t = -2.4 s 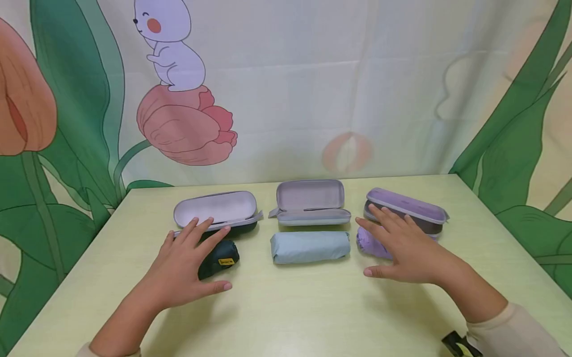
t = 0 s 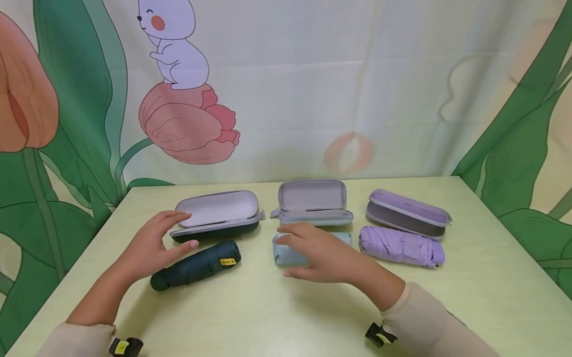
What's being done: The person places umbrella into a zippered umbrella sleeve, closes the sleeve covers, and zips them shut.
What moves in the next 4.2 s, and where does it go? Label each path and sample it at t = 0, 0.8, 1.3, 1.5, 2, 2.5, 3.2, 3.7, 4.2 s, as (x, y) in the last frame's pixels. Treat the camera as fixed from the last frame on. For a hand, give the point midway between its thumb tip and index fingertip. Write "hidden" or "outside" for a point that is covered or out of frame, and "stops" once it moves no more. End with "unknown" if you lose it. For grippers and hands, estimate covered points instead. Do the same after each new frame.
dark green folded umbrella: (196, 266) (196, 266) (196, 266) (196, 267) (205, 267) (215, 261) (222, 255) (222, 245) (225, 236)
dark green zippered case: (216, 216) (216, 216) (216, 216) (216, 216) (216, 216) (216, 217) (215, 220) (216, 222) (221, 228)
left hand: (198, 224) (183, 215) (182, 204) (183, 201) (187, 202) (186, 207) (185, 206) (185, 204) (189, 208)
right hand: (275, 250) (229, 254) (213, 255) (213, 252) (221, 256) (231, 253) (238, 245) (238, 234) (239, 230)

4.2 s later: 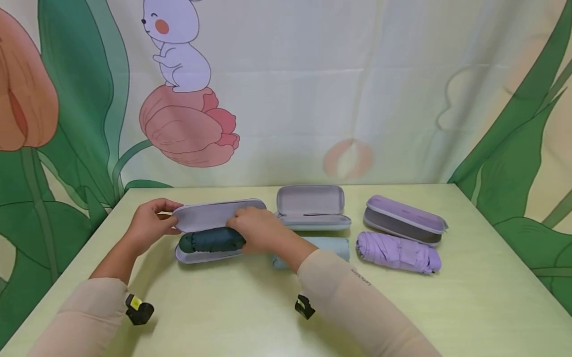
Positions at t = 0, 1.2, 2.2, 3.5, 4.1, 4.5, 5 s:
dark green folded umbrella: (223, 239) (218, 247) (216, 250) hidden hidden hidden hidden
dark green zippered case: (219, 231) (216, 236) (216, 241) (217, 250) (217, 253) (217, 249) (211, 243)
left hand: (187, 210) (183, 213) (187, 226) (206, 238) (205, 244) (203, 240) (196, 235)
right hand: (237, 234) (237, 234) (246, 212) (249, 238) (251, 236) (255, 226) (255, 223)

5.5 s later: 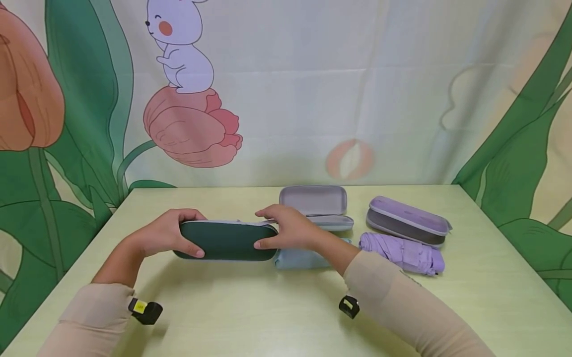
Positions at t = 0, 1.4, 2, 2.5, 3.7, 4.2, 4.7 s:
dark green zippered case: (225, 241) (254, 253) (258, 255) (261, 256) (276, 250) (280, 243) (279, 251)
left hand: (209, 232) (252, 225) (265, 227) (264, 226) (236, 215) (233, 208) (235, 206)
right hand: (253, 225) (274, 246) (278, 248) (282, 248) (297, 246) (297, 242) (292, 247)

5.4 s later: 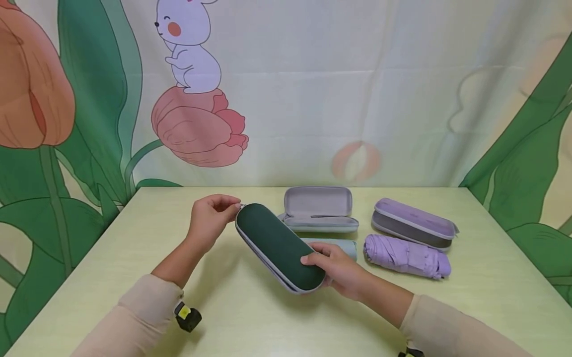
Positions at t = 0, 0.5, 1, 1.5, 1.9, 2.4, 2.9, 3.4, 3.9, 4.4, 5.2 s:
dark green zippered case: (281, 248) (279, 256) (280, 228) (291, 222) (289, 235) (281, 236) (263, 215) (256, 210) (253, 211) (254, 212) (257, 216)
left hand: (239, 201) (251, 216) (251, 211) (262, 217) (274, 224) (275, 218) (256, 201) (251, 198) (245, 200) stops
right hand: (291, 245) (296, 246) (308, 216) (314, 198) (303, 196) (292, 199) (290, 229) (284, 240) (287, 240) (294, 236) (294, 240)

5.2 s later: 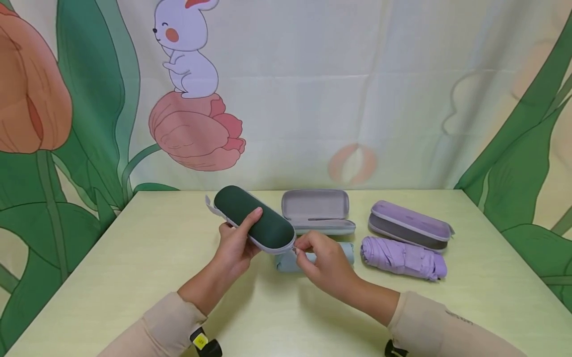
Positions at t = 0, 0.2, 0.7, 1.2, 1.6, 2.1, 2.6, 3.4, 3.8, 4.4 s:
dark green zippered case: (255, 219) (255, 220) (261, 224) (275, 232) (279, 238) (281, 240) (280, 230) (277, 234) (274, 244) (272, 250)
left hand: (245, 208) (244, 208) (251, 210) (266, 217) (275, 223) (272, 232) (256, 226) (246, 227) (242, 233) (242, 230)
right hand: (291, 243) (293, 240) (296, 231) (296, 226) (302, 220) (316, 210) (323, 209) (322, 209) (314, 215) (306, 226)

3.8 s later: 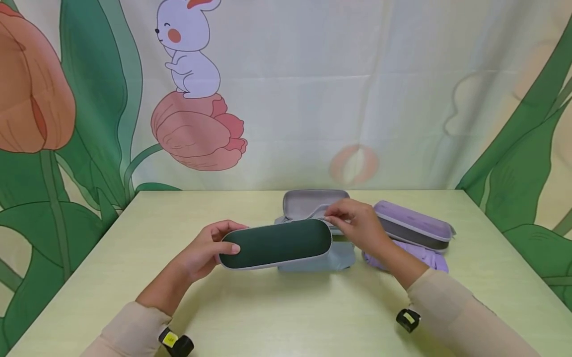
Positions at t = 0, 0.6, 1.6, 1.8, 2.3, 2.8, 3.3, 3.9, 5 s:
dark green zippered case: (275, 244) (273, 250) (222, 237) (211, 236) (208, 236) (208, 236) (208, 231) stops
light blue folded umbrella: (316, 258) (316, 258) (316, 258) (316, 258) (316, 258) (316, 258) (315, 255) (319, 260) (331, 261)
left hand: (243, 232) (243, 230) (197, 220) (190, 219) (189, 217) (188, 220) (221, 214) (275, 199) (284, 195)
right hand: (315, 215) (307, 226) (322, 232) (321, 233) (318, 242) (312, 246) (303, 246) (306, 250) (319, 250)

